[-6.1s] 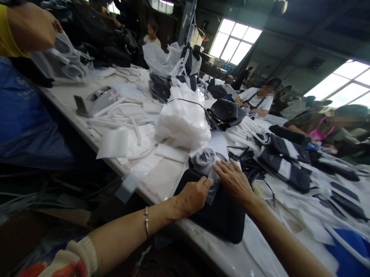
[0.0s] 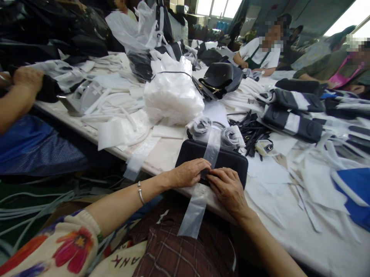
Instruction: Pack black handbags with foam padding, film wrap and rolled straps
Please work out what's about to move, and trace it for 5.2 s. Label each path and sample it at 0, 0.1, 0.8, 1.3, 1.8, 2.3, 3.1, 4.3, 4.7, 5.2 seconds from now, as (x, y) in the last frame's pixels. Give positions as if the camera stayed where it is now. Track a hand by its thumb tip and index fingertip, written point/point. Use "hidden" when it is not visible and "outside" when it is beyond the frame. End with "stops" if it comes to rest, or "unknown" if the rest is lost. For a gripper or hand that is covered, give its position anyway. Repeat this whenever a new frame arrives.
translucent film strip: (206, 169) (206, 169) (207, 168) (207, 168) (208, 171) (209, 172) (209, 165) (203, 194) (204, 195) (210, 165)
left hand: (200, 175)/(212, 172) (199, 175)/(212, 172) (202, 174)/(212, 171) (200, 175)/(213, 169) (204, 181)/(211, 177) (200, 183)/(211, 177) (204, 181)/(210, 175) (205, 181)/(211, 175) (205, 180)/(212, 174) (203, 174)/(210, 175)
right hand: (210, 179)/(206, 176) (210, 178)/(207, 177) (212, 182)/(210, 177) (212, 179)/(211, 184) (209, 208)/(196, 199) (212, 196)/(205, 191) (211, 146)/(220, 133) (199, 139)/(199, 137) (205, 149)/(203, 135) (220, 182)/(211, 163)

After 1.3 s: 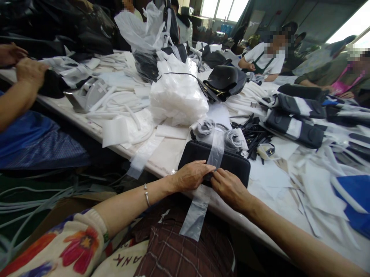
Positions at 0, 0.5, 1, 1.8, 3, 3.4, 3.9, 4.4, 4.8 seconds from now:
translucent film strip: (210, 169) (212, 173) (213, 173) (213, 166) (207, 195) (207, 196) (213, 166) (215, 158) (216, 155)
left hand: (204, 176)/(216, 171) (207, 181)/(214, 178) (203, 183)/(215, 178) (208, 182)/(214, 176) (208, 181)/(214, 176) (208, 181)/(215, 175) (206, 175)/(213, 176) (212, 175)/(212, 171) (214, 175)/(213, 171)
right hand: (215, 180)/(214, 185) (211, 209)/(199, 199) (215, 197)/(208, 192) (215, 147)/(224, 135) (204, 140)/(203, 138) (209, 151)/(208, 136) (223, 184)/(215, 165) (225, 168)/(216, 158) (217, 160)/(217, 163)

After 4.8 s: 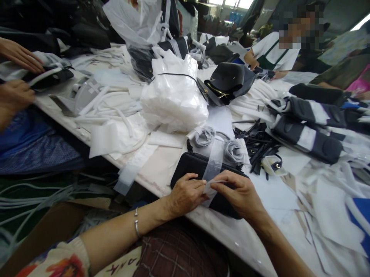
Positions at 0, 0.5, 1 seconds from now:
right hand: (212, 183)/(213, 186) (213, 166)/(214, 169) (212, 164)/(214, 167)

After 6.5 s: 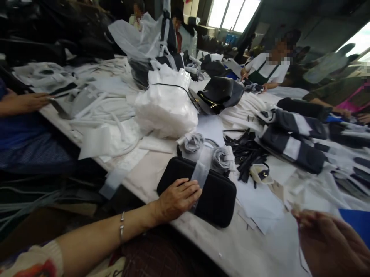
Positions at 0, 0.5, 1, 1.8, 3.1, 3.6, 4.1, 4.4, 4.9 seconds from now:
translucent film strip: (201, 173) (201, 169) (197, 177) (198, 172) (212, 171) (208, 179) (198, 180) stops

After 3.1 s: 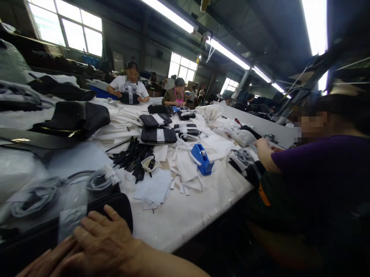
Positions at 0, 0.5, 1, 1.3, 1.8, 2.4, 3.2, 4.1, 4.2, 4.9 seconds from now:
translucent film strip: (72, 215) (71, 228) (62, 242) stops
rolled gray strap: (34, 197) (34, 197) (34, 197) (34, 197) (34, 197) (34, 197) (23, 207) (30, 205) (28, 207) (37, 202)
right hand: (51, 275)/(76, 236) (70, 264)/(77, 234) (86, 253)/(80, 230) (84, 258)/(79, 234) (95, 269)/(86, 243) outside/(39, 249) (114, 183)/(123, 177) (42, 194)/(45, 187) (44, 192)/(48, 186) (46, 193)/(43, 191)

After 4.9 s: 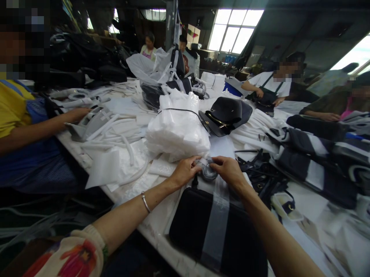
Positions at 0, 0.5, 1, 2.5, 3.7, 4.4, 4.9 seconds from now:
black handbag: (219, 232) (219, 232) (219, 232) (219, 232) (217, 237) (217, 245) (215, 254)
translucent film strip: (217, 225) (217, 225) (217, 225) (217, 225) (217, 225) (217, 225) (216, 236)
rolled gray strap: (208, 169) (210, 170) (211, 171) hidden (210, 175) (210, 175) (208, 178)
left hand: (202, 169)/(203, 158) (207, 163)/(202, 162) (209, 166)/(206, 155) (234, 169)/(240, 165) (192, 197)/(188, 187) (197, 200)/(192, 188) (195, 209)/(193, 191)
right hand: (210, 165)/(207, 161) (205, 151)/(207, 160) (205, 153)/(205, 150) (265, 191)/(263, 193) (254, 233)/(252, 230) (254, 233)/(274, 215) (256, 237)/(259, 220)

